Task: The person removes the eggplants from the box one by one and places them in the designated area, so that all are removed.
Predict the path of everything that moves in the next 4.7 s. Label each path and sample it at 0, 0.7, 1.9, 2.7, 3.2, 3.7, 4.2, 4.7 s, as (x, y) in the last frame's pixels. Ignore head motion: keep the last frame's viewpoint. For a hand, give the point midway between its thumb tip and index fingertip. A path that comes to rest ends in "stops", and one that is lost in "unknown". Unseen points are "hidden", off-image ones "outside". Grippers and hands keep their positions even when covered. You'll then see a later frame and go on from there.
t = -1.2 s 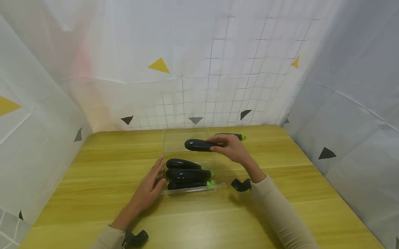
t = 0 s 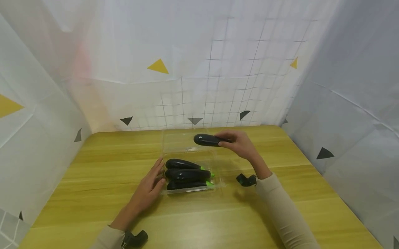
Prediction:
dark purple eggplant: (212, 140) (217, 139) (222, 138) (228, 139) (229, 140) (230, 142) stops
right hand: (221, 140) (226, 139) (231, 137) (236, 137) (238, 138) (238, 141) (237, 142) (236, 143)

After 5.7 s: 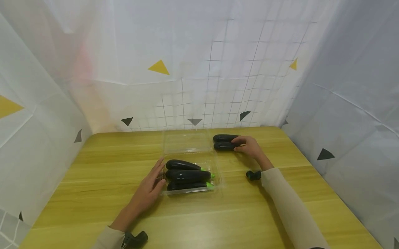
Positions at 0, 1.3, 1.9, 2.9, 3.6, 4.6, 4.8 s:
right hand: (237, 146) (236, 143) (226, 148) (213, 159) (206, 170) (204, 176) (204, 175)

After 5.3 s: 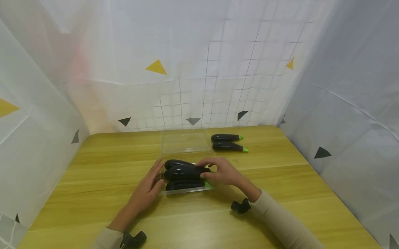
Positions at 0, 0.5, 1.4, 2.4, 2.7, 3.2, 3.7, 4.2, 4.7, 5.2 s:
dark purple eggplant: (190, 172) (194, 168) (203, 157) (215, 150) (219, 147) (226, 146) (229, 146) (232, 147) (232, 149) (233, 152)
right hand: (202, 171) (206, 167) (215, 157) (226, 152) (230, 150) (236, 148) (239, 148) (241, 149) (242, 151) (243, 152)

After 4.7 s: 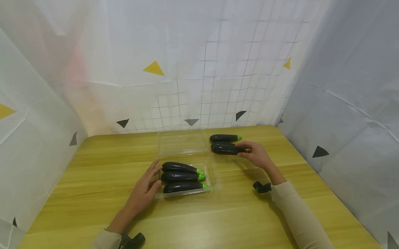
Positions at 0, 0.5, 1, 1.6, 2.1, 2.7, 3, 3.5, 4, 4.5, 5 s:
right hand: (240, 151) (241, 152) (241, 153) (241, 153) (241, 150) (233, 148) (224, 148) (211, 153) (200, 160) (194, 163) (192, 165)

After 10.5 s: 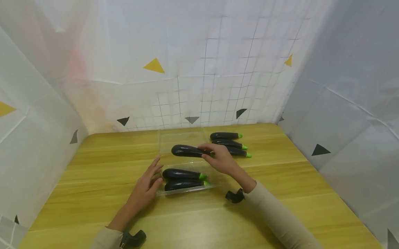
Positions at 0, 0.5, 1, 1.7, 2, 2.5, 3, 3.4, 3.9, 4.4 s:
dark purple eggplant: (192, 151) (198, 152) (204, 151) (216, 151) (220, 151) (225, 152) (228, 152) (230, 154) (232, 154) (233, 158)
right hand: (204, 152) (210, 152) (216, 152) (228, 152) (232, 153) (236, 153) (240, 153) (241, 154) (243, 155) (245, 157)

